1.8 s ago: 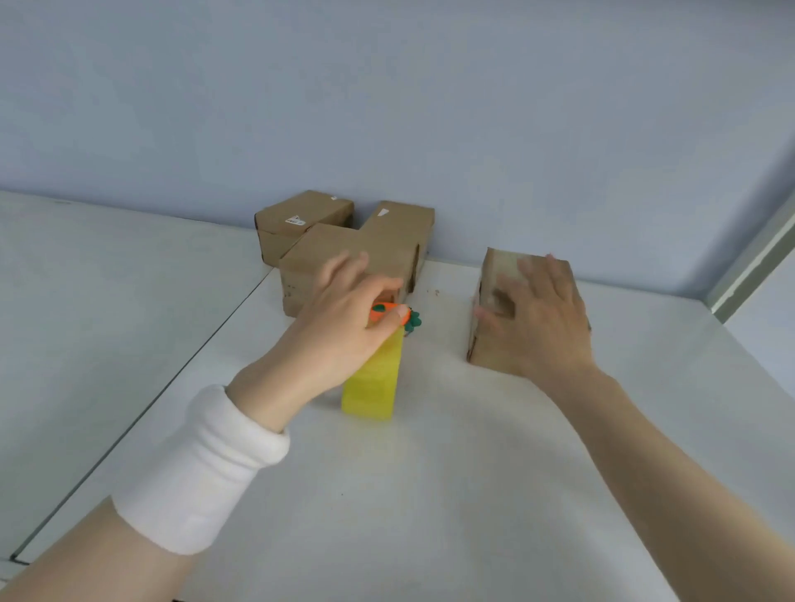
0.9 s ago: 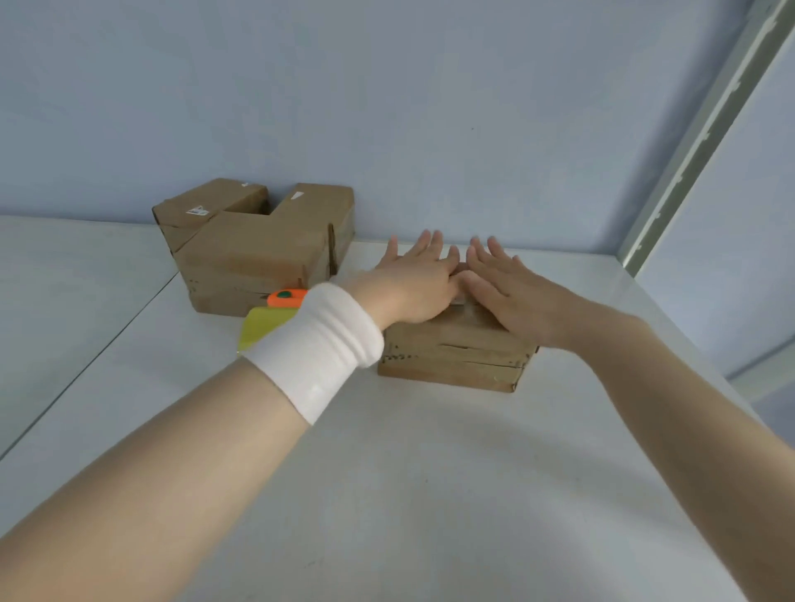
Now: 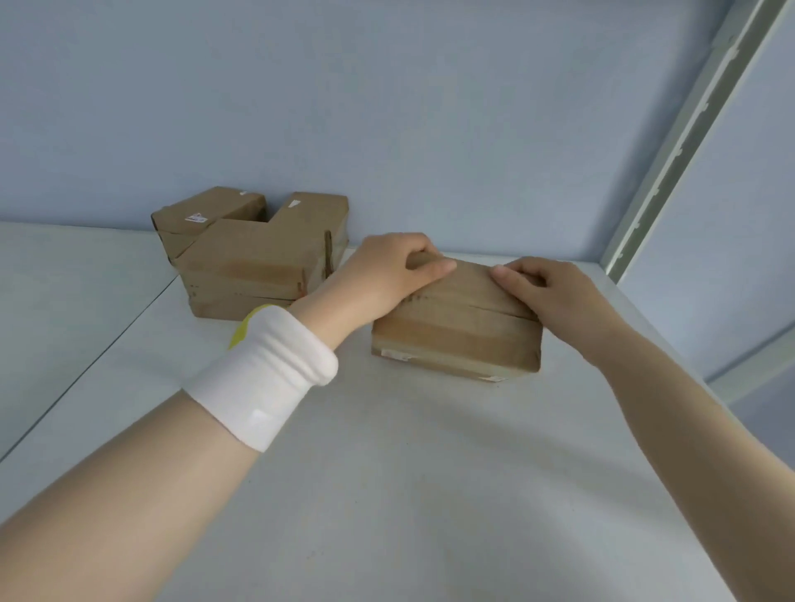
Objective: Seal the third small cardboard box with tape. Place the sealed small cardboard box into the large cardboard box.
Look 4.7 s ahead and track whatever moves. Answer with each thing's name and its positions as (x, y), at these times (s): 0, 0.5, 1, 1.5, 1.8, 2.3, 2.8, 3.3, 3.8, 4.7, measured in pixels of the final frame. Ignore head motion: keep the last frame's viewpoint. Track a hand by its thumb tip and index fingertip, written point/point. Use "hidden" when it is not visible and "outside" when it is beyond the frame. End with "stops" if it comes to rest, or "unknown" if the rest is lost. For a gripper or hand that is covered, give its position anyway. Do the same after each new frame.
small taped cardboard box with white labels: (457, 319) (451, 327) (448, 328) (460, 325) (460, 337) (476, 335) (470, 378) (471, 376) (722, 556) hidden
left hand: (453, 260)/(445, 265) (460, 265)/(466, 243) (456, 275)/(455, 242) (418, 337)/(395, 275) (388, 271)/(390, 279) (421, 313)/(416, 269) (483, 309)/(476, 272) (493, 312)/(483, 288) (662, 574)/(604, 407) unknown
right hand: (487, 269)/(486, 288) (465, 276)/(467, 246) (455, 291)/(462, 251) (519, 349)/(517, 302) (567, 313)/(530, 306) (533, 365)/(538, 293) (478, 338)/(473, 278) (474, 389)/(477, 280) outside unknown

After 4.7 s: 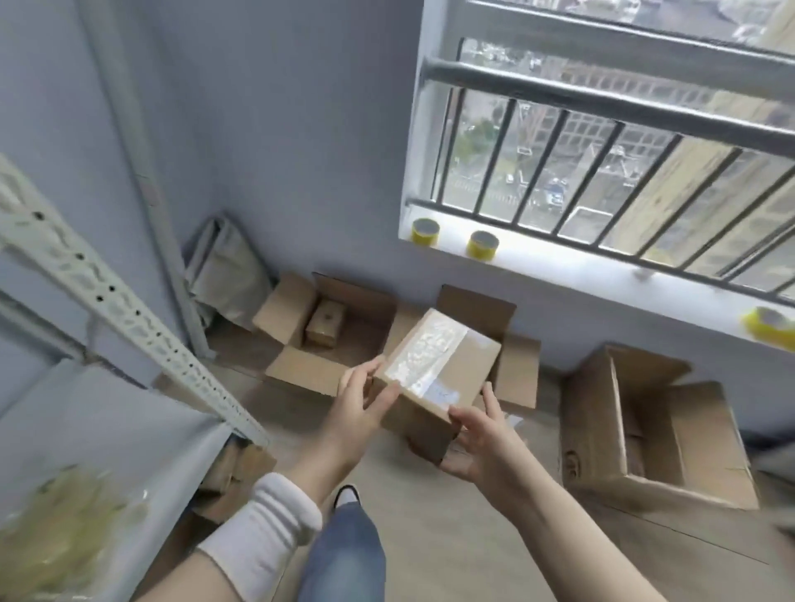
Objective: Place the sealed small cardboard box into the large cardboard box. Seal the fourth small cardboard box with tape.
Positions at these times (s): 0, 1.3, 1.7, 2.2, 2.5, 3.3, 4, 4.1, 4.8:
small taped cardboard box with white labels: (435, 376) (359, 311) (365, 327) (367, 317) (367, 317) hidden hidden hidden hidden
left hand: (403, 378)/(388, 353) (350, 322)/(343, 324) (357, 341)/(350, 339) (359, 330)/(351, 333) (345, 316)/(343, 313) (189, 284)/(194, 279) unknown
right hand: (441, 412)/(463, 370) (368, 332)/(362, 329) (371, 344)/(374, 344) (370, 332)/(370, 343) (360, 306)/(361, 319) (240, 271)/(242, 282) outside unknown

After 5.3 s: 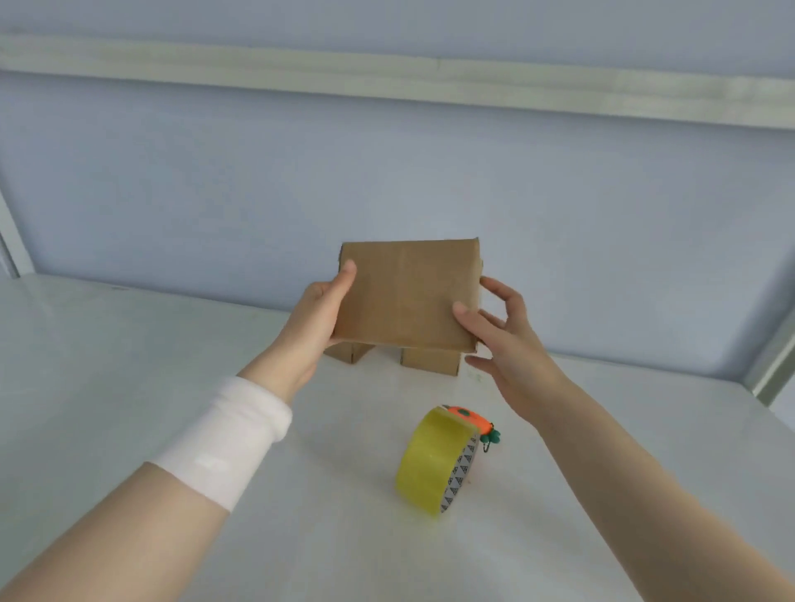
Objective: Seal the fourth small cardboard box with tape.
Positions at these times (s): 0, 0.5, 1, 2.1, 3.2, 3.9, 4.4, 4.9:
small cardboard box with a torn hole: (407, 295) (589, 312) (677, 351) (705, 476) (621, 478) stops
roll of yellowish packing tape: (439, 460) (439, 460) (439, 460) (439, 460) (439, 460) (439, 460) (493, 459) (680, 471)
orange carrot-shaped box cutter: (473, 423) (473, 423) (473, 423) (473, 423) (473, 423) (462, 413) (543, 380) (790, 455)
left hand: (350, 261)/(363, 284) (552, 230)/(540, 290) (631, 315)/(640, 315) (670, 423)/(663, 348) (514, 350)/(513, 331) (434, 438)/(410, 402) (513, 387)/(503, 393) (682, 370)/(670, 381)
right hand: (452, 309)/(474, 279) (586, 375)/(627, 287) outside/(783, 304) (770, 443)/(683, 401) (690, 411)/(692, 406) (446, 406)/(449, 400) (530, 362)/(537, 369) (768, 419)/(784, 429)

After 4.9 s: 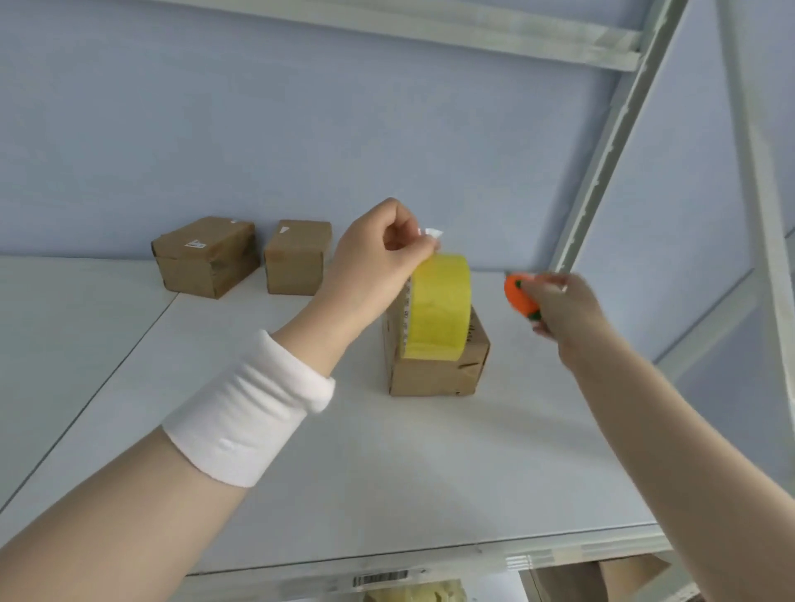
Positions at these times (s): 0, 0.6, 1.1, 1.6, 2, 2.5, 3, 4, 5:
small cardboard box with a torn hole: (437, 351) (437, 351) (437, 351) (431, 335) (430, 334) (432, 330) (432, 331) (426, 332) (431, 325)
roll of yellowish packing tape: (436, 307) (460, 284) (461, 270) (461, 270) (462, 270) (462, 267) (461, 267) (507, 349) (483, 394)
orange carrot-shaped box cutter: (523, 295) (512, 323) (499, 353) stops
left hand: (432, 235)/(416, 240) (461, 228)/(443, 213) (436, 259)/(441, 257) (436, 273)/(439, 274) (428, 269)/(433, 279) (441, 273)/(435, 280) (438, 276)/(435, 283) (443, 274)/(426, 288) (484, 320)/(489, 285)
right hand: (517, 277)/(528, 283) (469, 296)/(457, 299) (462, 262)/(454, 264) (462, 241)/(455, 267) (463, 243)/(448, 267) (461, 243)/(451, 263) (456, 249)/(451, 260) (503, 284)/(502, 310) (474, 339)/(474, 373)

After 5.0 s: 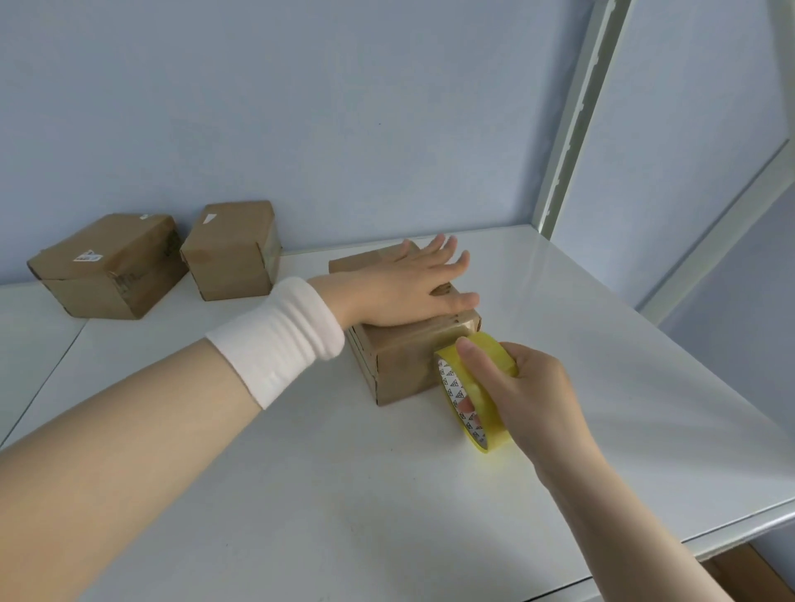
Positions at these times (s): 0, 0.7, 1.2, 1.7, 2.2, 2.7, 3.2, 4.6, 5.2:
small cardboard box with a torn hole: (404, 325) (377, 301) (358, 291) (370, 286) (362, 291) (360, 304) (373, 299) (377, 309) (369, 305)
roll of yellowish packing tape: (478, 391) (446, 360) (432, 306) (408, 176) (417, 244) (440, 253) (374, 200) (439, 357) (431, 363)
left hand: (469, 304)/(471, 256) (445, 295)/(459, 256) (379, 271)/(384, 251) (397, 286)/(371, 202) (393, 272)/(360, 195) (389, 238)/(382, 216) (349, 225)/(344, 237) (357, 239)/(353, 251) (376, 339)/(382, 278)
right hand: (461, 337)/(465, 377) (437, 351)/(434, 364) (435, 283)/(415, 288) (407, 119)/(391, 152) (410, 215)/(403, 238) (441, 206)/(427, 229) (377, 193)/(382, 201) (416, 302)/(433, 344) (411, 329)/(405, 335)

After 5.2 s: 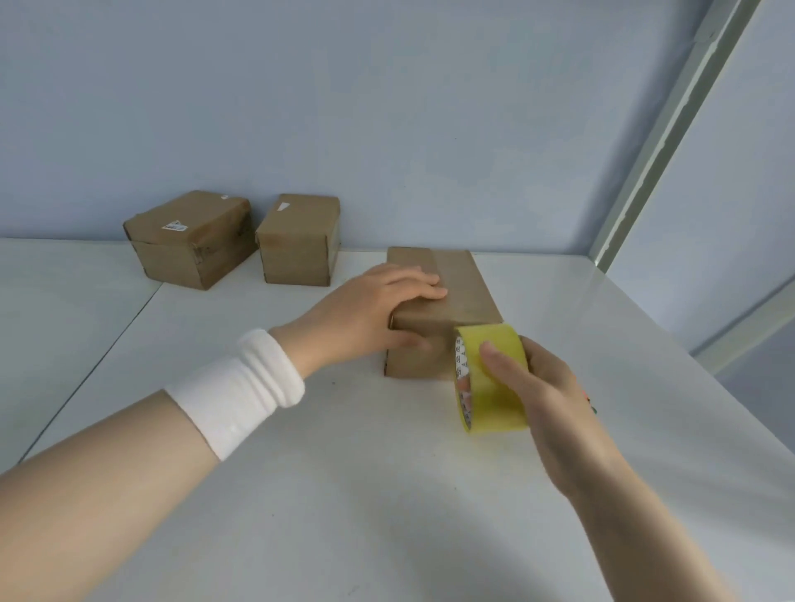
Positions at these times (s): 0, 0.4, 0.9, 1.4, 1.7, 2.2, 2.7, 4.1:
small cardboard box with a torn hole: (440, 310) (460, 292) (457, 294) (453, 294) (455, 292) (447, 319) (446, 328) (453, 332)
roll of yellowish packing tape: (491, 377) (523, 191) (509, 187) (536, 223) (529, 312) (493, 232) (488, 253) (513, 434)
left hand: (433, 344)/(446, 286) (461, 240)/(456, 200) (467, 280)/(450, 219) (470, 277)/(450, 220) (473, 279)/(452, 216) (440, 239)/(423, 253) (430, 251)/(422, 260) (438, 252)/(429, 262)
right hand: (476, 340)/(467, 345) (522, 141)/(498, 160) (501, 149)/(497, 174) (535, 205)/(527, 227) (515, 296)/(510, 315) (498, 169)/(485, 211) (480, 228)/(475, 238) (500, 379)/(491, 403)

